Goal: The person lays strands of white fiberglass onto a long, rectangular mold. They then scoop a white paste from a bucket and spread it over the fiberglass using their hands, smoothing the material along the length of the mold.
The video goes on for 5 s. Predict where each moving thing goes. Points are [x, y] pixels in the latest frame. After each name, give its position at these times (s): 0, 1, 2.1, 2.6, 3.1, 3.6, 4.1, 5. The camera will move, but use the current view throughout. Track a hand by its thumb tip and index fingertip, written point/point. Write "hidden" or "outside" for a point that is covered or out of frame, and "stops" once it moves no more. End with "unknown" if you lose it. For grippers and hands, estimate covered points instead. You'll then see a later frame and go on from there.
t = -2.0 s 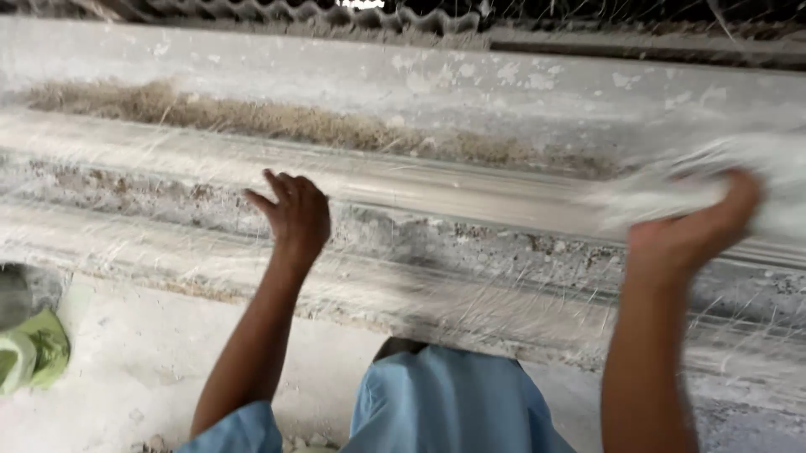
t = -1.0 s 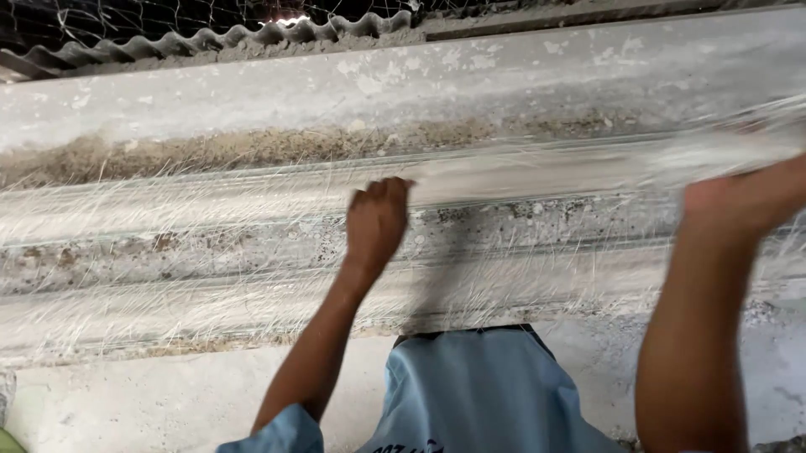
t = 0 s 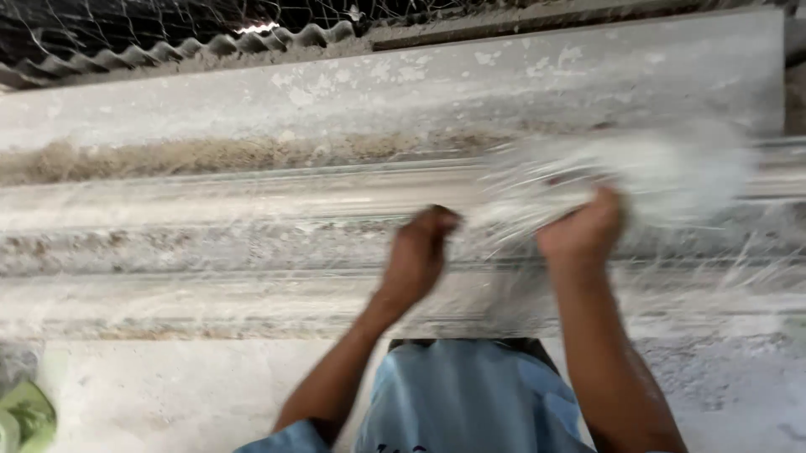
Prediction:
bundle of white fiberglass strands: [636, 179] [730, 144] outside outside outside outside outside outside
left hand: [441, 228]/[453, 221] [499, 204]/[489, 194] [526, 201]/[505, 185] [544, 196]/[527, 192] [602, 180]/[589, 181] [623, 196]/[611, 195] [606, 185]/[599, 188] [661, 185]/[643, 186]
right hand: [597, 181]/[594, 165] [673, 162]/[662, 160] outside outside outside outside outside outside

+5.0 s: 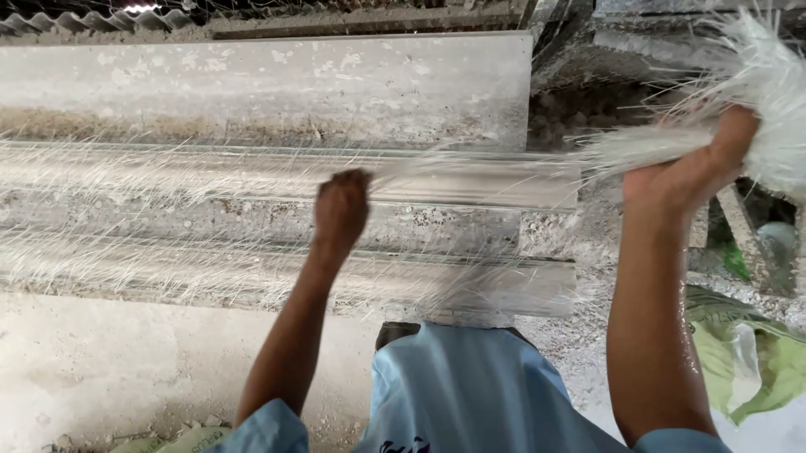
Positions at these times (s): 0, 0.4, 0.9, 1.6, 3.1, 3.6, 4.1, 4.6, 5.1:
bundle of white fiberglass strands: [746, 116] [639, 167] [615, 187] [725, 183] outside [722, 215] [737, 145] [534, 154] [84, 157]
left hand: [363, 182]/[360, 183] [463, 214]/[468, 221] [511, 224]/[505, 206] [537, 208]/[537, 214] [564, 183]/[561, 183] [602, 221]/[605, 218] [344, 169]/[339, 175] [160, 156]/[163, 159] [38, 194]/[53, 191]
right hand: [726, 115]/[720, 101] [640, 156]/[627, 125] [605, 183]/[591, 186] [685, 184]/[667, 174] outside [703, 216]/[702, 192] [788, 151]/[740, 151] [544, 168]/[543, 130] [69, 148]/[70, 128]

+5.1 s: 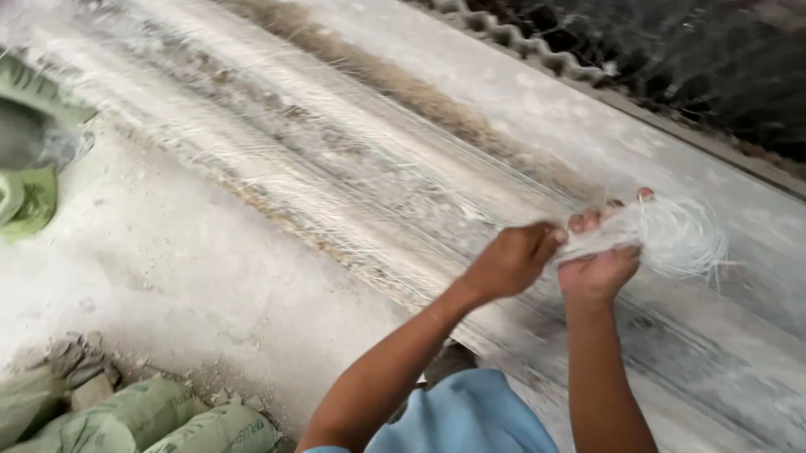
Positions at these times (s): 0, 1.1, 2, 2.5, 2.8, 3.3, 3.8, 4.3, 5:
bundle of white fiberglass strands: [655, 234] [381, 57] outside outside hidden hidden hidden hidden hidden
left hand: [529, 221]/[518, 216] outside outside outside outside outside outside outside outside
right hand: [652, 220]/[650, 196] [395, 45]/[388, 67] outside outside outside outside outside [66, 144]/[101, 145] [110, 37]/[124, 35]

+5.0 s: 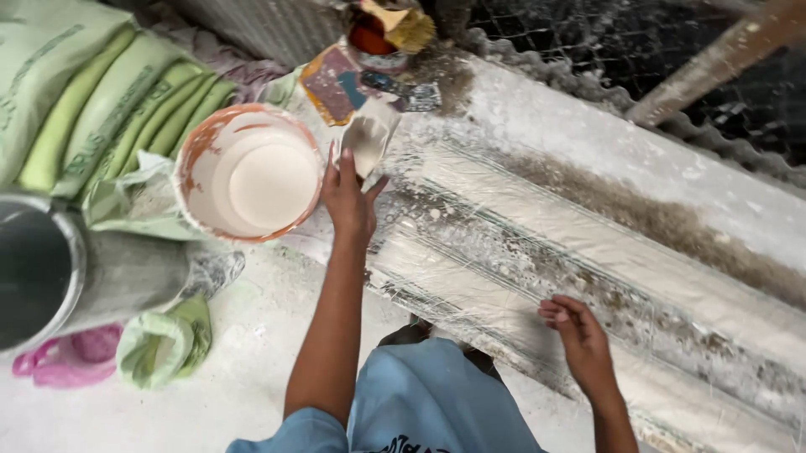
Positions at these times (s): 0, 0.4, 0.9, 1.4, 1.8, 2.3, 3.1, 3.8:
small plaster-coated plastic scoop: [365, 138] [261, 134] [282, 187] [278, 134] [419, 128] [430, 152] [542, 203] outside
left hand: [345, 151]/[340, 135] [241, 137]/[234, 127] [286, 189]/[280, 178] [249, 153]/[250, 134] [390, 125]/[394, 120] [427, 147]/[420, 131] [562, 212]/[560, 185] outside
right hand: [560, 314]/[554, 297] [529, 281]/[518, 270] [505, 284]/[497, 272] [524, 286]/[517, 273] [564, 314]/[559, 298] [604, 363]/[601, 347] [709, 433]/[701, 412] outside

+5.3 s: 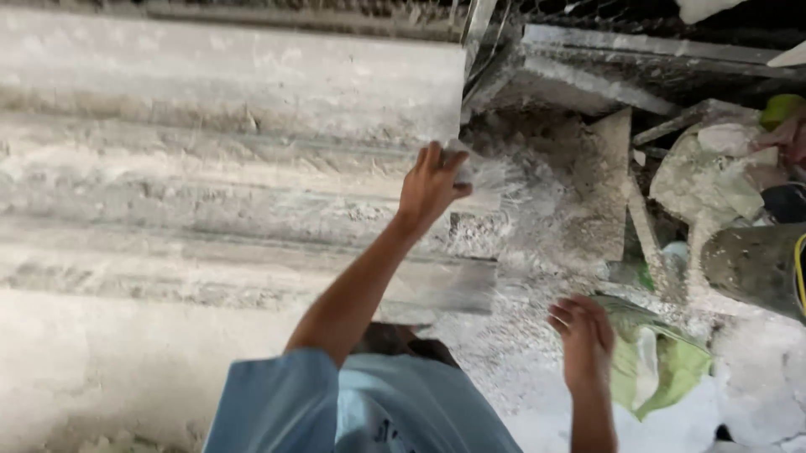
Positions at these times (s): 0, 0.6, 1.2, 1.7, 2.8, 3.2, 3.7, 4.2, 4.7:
small plaster-coated plastic scoop: [453, 164] [294, 144] outside outside outside outside outside outside outside
left hand: [470, 187]/[466, 152] [326, 172]/[299, 143] outside outside outside outside outside outside outside
right hand: [578, 311]/[575, 300] [499, 274]/[492, 262] [35, 287]/[38, 285] outside outside outside outside outside outside

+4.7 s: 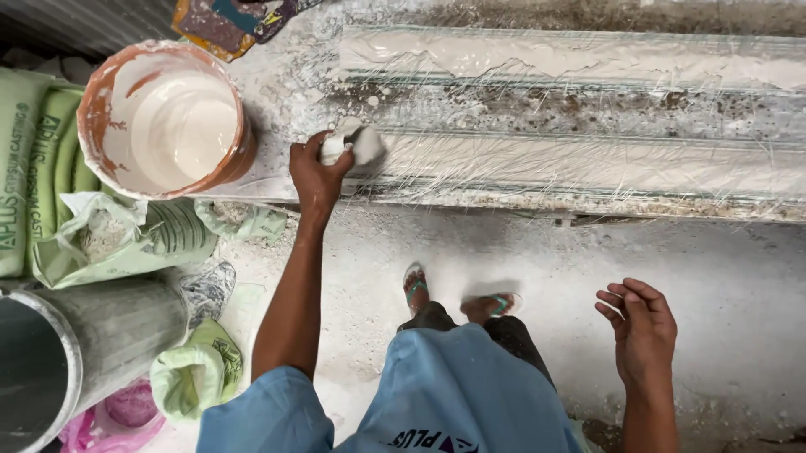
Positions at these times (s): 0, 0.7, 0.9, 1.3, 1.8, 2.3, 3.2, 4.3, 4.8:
small plaster-coated plastic scoop: [355, 145] [635, 143] [783, 150] outside outside outside outside outside [734, 199]
left hand: [348, 154]/[327, 135] [630, 157]/[621, 127] [773, 163]/[773, 132] outside outside outside outside outside [745, 217]/[703, 215]
right hand: [632, 294]/[627, 282] outside outside outside outside outside outside outside outside

